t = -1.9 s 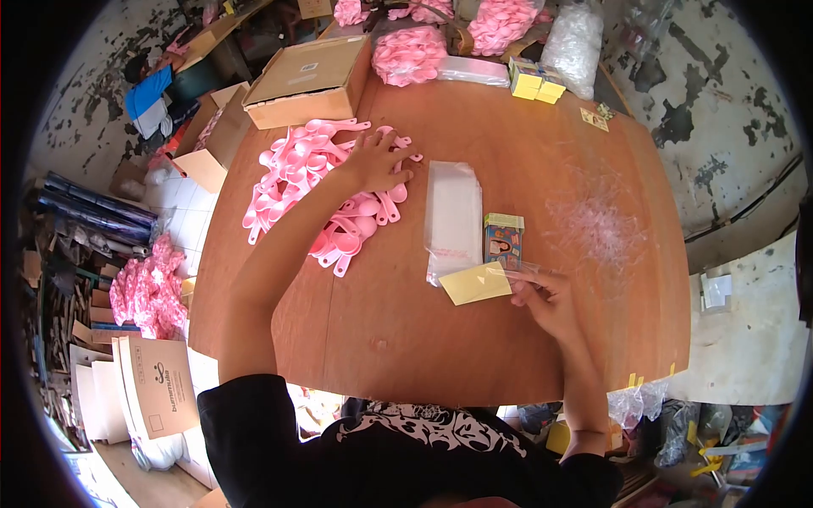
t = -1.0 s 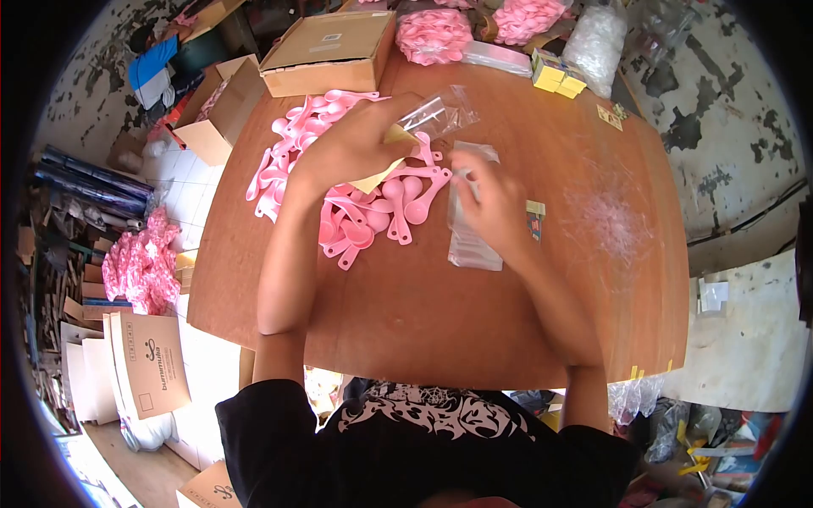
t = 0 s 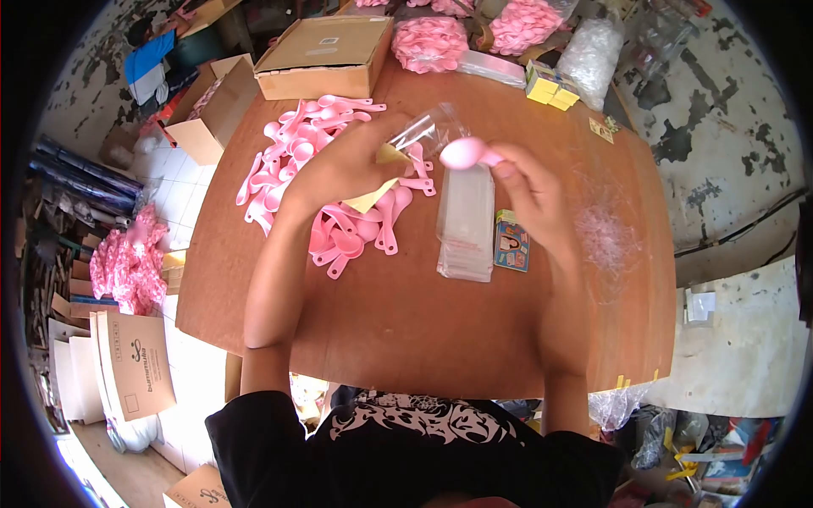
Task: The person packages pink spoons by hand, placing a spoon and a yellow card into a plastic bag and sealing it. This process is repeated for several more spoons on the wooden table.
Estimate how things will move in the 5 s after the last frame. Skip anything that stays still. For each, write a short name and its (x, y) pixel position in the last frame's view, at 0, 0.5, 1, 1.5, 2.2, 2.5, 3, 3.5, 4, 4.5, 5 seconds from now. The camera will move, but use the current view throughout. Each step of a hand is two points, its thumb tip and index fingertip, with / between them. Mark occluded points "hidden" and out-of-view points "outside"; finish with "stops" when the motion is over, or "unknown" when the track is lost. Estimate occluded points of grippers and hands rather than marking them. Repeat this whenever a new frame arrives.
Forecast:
clear plastic bag: (409, 150) (437, 208) (472, 236) (487, 200) (479, 222) (508, 255) (500, 205) (504, 211) (505, 247) (507, 245) (506, 240)
yellow card: (379, 184) (422, 225) (454, 251) (466, 205) (461, 236) (484, 269) (476, 227) (499, 237) (502, 259) (504, 259) (501, 251)
pink plastic spoon: (478, 155) (504, 182) (497, 202) (490, 196) (480, 222) (496, 254) (489, 212) (507, 210) (510, 213) stops
left hand: (411, 159)/(414, 129) (458, 230)/(474, 177) (487, 191)/(501, 198) (494, 193)/(498, 165) (491, 221)/(506, 199) (493, 231)/(518, 212) (486, 195)/(499, 171) (495, 199)/(504, 181) (489, 195)/(500, 183) (469, 191)/(490, 191) (486, 205)/(490, 195)
right hand: (495, 163)/(488, 154) (527, 178)/(528, 165) (522, 168)/(528, 155) (517, 180)/(515, 169) (517, 205)/(517, 196) (582, 204)/(582, 205) (604, 218)/(611, 207) (524, 212)/(521, 202) (549, 213)/(545, 203) (552, 226)/(541, 216) (534, 231)/(539, 211)

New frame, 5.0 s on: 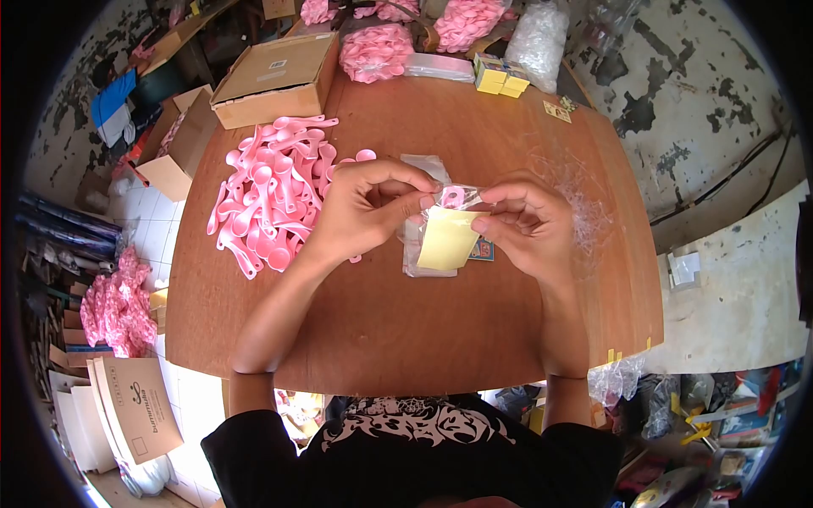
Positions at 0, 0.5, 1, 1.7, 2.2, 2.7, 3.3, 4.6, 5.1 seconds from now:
clear plastic bag: (450, 229) (370, 327) hidden hidden hidden hidden hidden hidden hidden
yellow card: (447, 240) (366, 338) hidden hidden hidden hidden hidden hidden hidden
pink plastic spoon: (452, 201) (361, 300) hidden hidden hidden hidden hidden hidden hidden
clear plastic bag: (424, 216) (424, 216) (427, 212) (430, 207) (411, 199) (402, 199) (406, 212) (341, 164) (360, 202)
yellow card: (483, 248) (483, 248) (478, 240) (474, 234) (471, 233) (434, 176) (407, 223) (320, 206) (342, 232)
pink plastic spoon: hidden (351, 232) (351, 232) (351, 232) (351, 232) (351, 232) hidden (345, 218) (444, 141)
left hand: (426, 198)/(428, 188) (371, 339)/(384, 291) (293, 419)/(296, 375) (410, 195)/(417, 191) (397, 174)/(399, 153) (405, 193)/(409, 160) (418, 204)/(425, 170) (339, 167)/(343, 132) (378, 201)/(390, 151)
right hand: (477, 216)/(479, 195) (458, 255)/(457, 237) (436, 243)/(438, 234) (473, 237)/(474, 227) (491, 238)/(488, 230) (472, 162)/(471, 162) (434, 205)/(431, 192) (358, 226)/(359, 207) (501, 122)/(503, 108)

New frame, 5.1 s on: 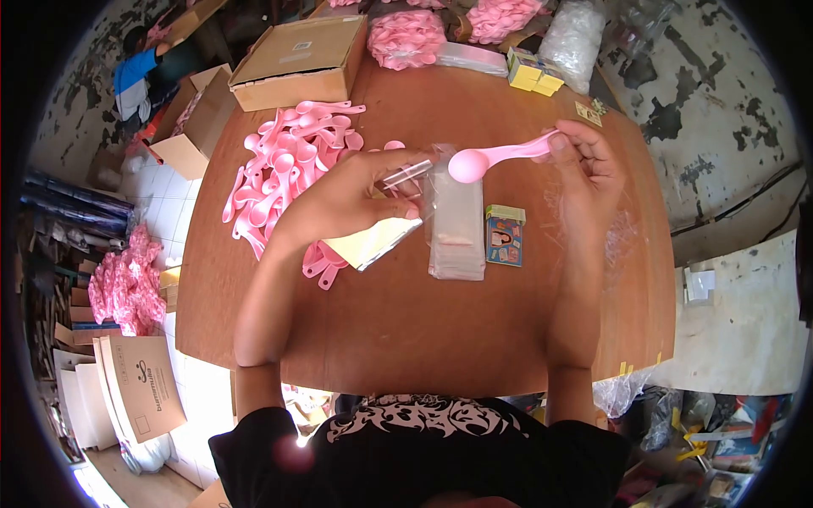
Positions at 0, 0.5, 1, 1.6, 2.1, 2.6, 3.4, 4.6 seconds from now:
clear plastic bag: (398, 207) (418, 227) (424, 239) (452, 238) (452, 240) (465, 238) (481, 211) (464, 226)
yellow card: (375, 237) (398, 247) (402, 258) hidden hidden (440, 256) (464, 240) (459, 245)
pink plastic spoon: (500, 154) (472, 179) (449, 223) (453, 247) (452, 248) (478, 236) (495, 218) (486, 215)
left hand: (414, 205)/(430, 151) (452, 212)/(460, 182) (451, 183)/(462, 171) (450, 223)/(460, 202) (444, 230)/(450, 219) (456, 214)/(478, 181) (470, 211)/(479, 168) (454, 186)/(458, 180)
right hand: (554, 133)/(555, 118) (509, 148)/(511, 135) (470, 194)/(470, 179) (483, 202)/(489, 202) (480, 211)/(485, 208) (594, 200)/(593, 194) (511, 175)/(511, 171) (499, 200)/(491, 193)

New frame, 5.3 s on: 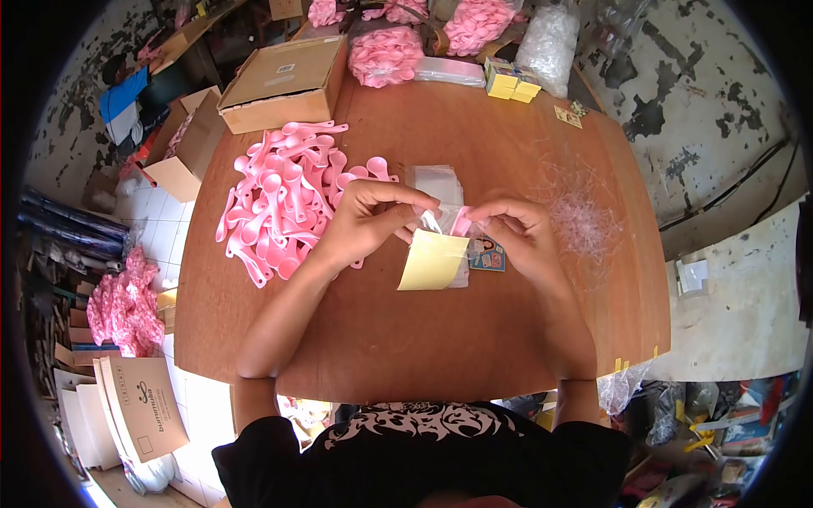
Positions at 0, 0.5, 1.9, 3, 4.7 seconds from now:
left hand: (414, 205)/(434, 199) (436, 229)/(436, 203) (272, 383)/(266, 380) (299, 373)/(296, 371) (295, 360)/(295, 360)
right hand: (480, 216)/(467, 211) (468, 232)/(471, 210) (509, 140)/(519, 128) (686, 215)/(669, 193) (614, 228)/(619, 211)

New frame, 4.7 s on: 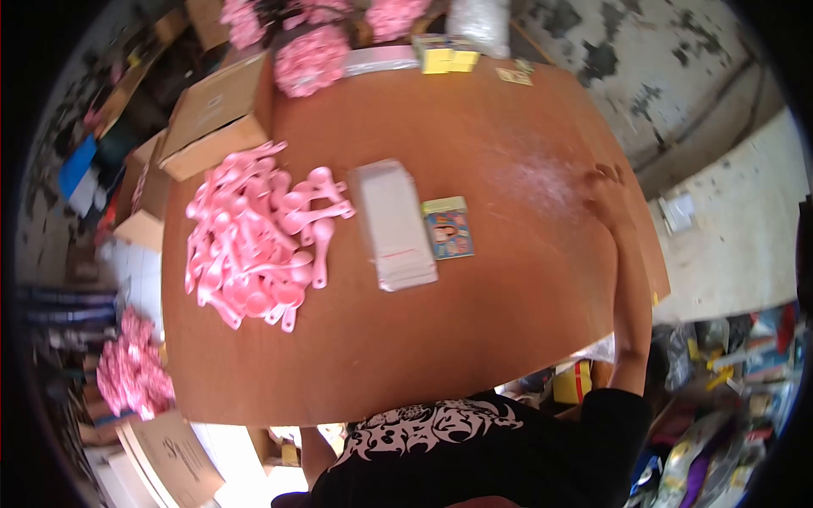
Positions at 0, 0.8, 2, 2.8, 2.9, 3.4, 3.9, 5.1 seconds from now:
clear plastic bag: (395, 225) (395, 225) (395, 226) (392, 225) (393, 224) (390, 225) (388, 231) (384, 240)
yellow card: (448, 234) (448, 234) hidden (447, 231) (448, 231) (459, 202) (409, 198) (375, 246)
left hand: (298, 382)/(299, 382) (268, 412)/(257, 410) (359, 240)/(366, 224) (366, 234)/(364, 226) (366, 235)/(364, 227) (362, 225)/(365, 219) (367, 235)/(369, 227) (373, 232)/(375, 221)
right hand: (584, 183)/(586, 164) (554, 180)/(553, 180) (393, 241)/(394, 236) (446, 255)/(437, 231) (449, 255)/(437, 232) (465, 209)/(464, 199) (416, 183)/(415, 178) (389, 223)/(383, 215)

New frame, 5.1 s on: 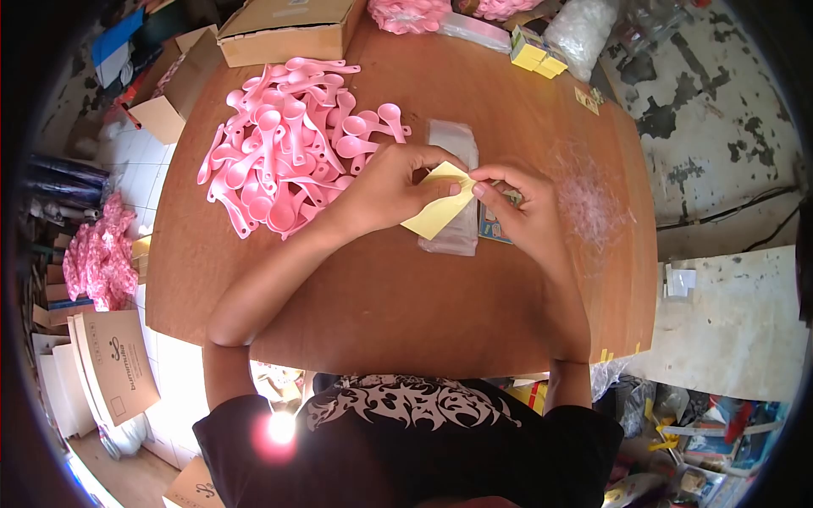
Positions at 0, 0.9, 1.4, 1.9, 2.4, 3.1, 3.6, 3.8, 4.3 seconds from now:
clear plastic bag: (446, 198) (439, 209) (434, 212) (423, 222) (345, 114) (361, 142) (409, 169) (437, 176) (445, 202)
yellow card: (438, 201) (427, 215) (424, 221) (404, 236) (317, 148) (332, 168) (385, 188) (404, 196) (426, 223)
pink plastic spoon: (361, 147) (361, 147) (361, 147) (361, 147) (377, 149) (493, 96) (498, 133) (501, 142) (482, 155)
left hand: (461, 185)/(461, 176) (460, 190)/(467, 172) (457, 189)/(471, 173) (467, 200)/(483, 179) (358, 106)/(361, 77) (378, 129)/(386, 95) (440, 166)/(464, 112) (462, 182)/(482, 126) (486, 195)/(500, 149)
right hand: (478, 183)/(474, 173) (463, 206)/(459, 187) (463, 200)/(463, 194) (448, 221)/(447, 216) (414, 149)/(413, 139) (540, 101)/(532, 89) (558, 117)/(548, 103) (549, 120)/(550, 105) (519, 130)/(532, 118)

